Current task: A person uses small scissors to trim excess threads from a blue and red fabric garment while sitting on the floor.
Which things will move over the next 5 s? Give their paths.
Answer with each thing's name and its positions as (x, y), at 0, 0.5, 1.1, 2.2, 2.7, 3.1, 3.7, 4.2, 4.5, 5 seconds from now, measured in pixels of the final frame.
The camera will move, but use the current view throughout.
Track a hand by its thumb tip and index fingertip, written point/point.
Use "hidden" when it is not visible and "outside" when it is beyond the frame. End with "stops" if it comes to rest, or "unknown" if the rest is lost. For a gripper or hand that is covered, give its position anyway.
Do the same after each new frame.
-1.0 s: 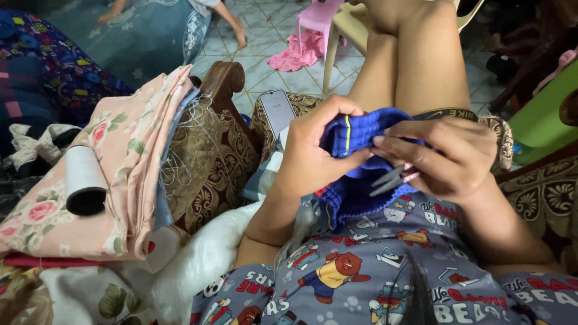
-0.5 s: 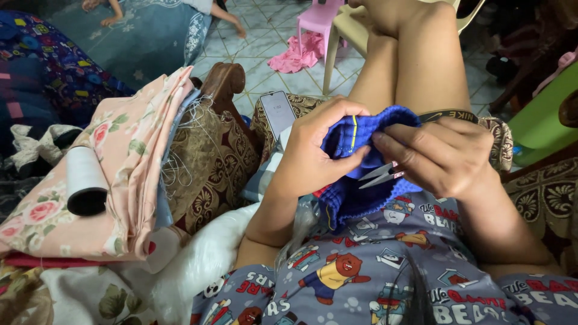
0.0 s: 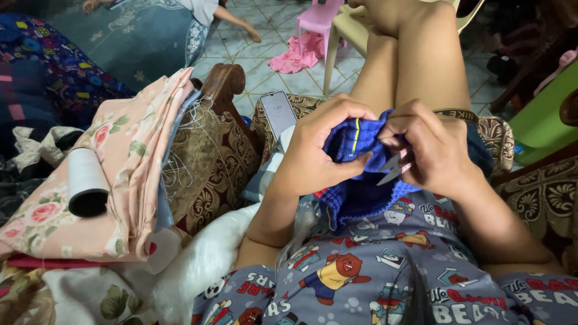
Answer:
small pink thread scissors: (397, 168) (397, 162) (380, 174) (389, 171) (387, 175) (417, 168) (387, 179) (408, 154) (412, 161) (397, 154)
left hand: (375, 150)/(373, 124) (369, 149)/(352, 102) (369, 152)/(367, 110) (367, 140)/(348, 85) (372, 160)/(366, 99) (370, 160)/(361, 97) (375, 163)/(374, 107) (369, 172)/(369, 111) (368, 156)/(354, 99) (368, 155)/(354, 106)
right hand: (404, 135)/(387, 134) (399, 149)/(372, 138) (375, 153)/(375, 142) (389, 159)/(373, 130) (388, 152)/(387, 141) (385, 154)/(377, 141) (385, 154)/(381, 146) (378, 152)/(375, 151) (396, 185)/(401, 162) (379, 168)/(390, 152)

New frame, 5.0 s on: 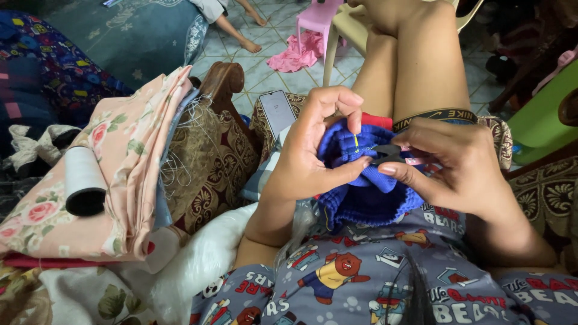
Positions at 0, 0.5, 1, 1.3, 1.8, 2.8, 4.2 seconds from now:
blue and red garment: (367, 175) (368, 177) (369, 177) (367, 177) (372, 172) (374, 164) (338, 131)
small pink thread scissors: (397, 155) (406, 166) (424, 159) (392, 179) (420, 167) (429, 151) (469, 158)
left hand: (369, 156)/(356, 107) (376, 163)/(364, 107) (378, 167)/(370, 105) (382, 161)/(376, 101) (392, 161)/(370, 91) (388, 145)/(390, 136) (328, 116)/(308, 106)
right hand: (380, 169)/(391, 153) (397, 181)/(405, 172) (388, 172)/(394, 149) (393, 167)/(378, 146) (419, 139)/(413, 135) (399, 144)/(405, 125) (424, 143)/(431, 132)

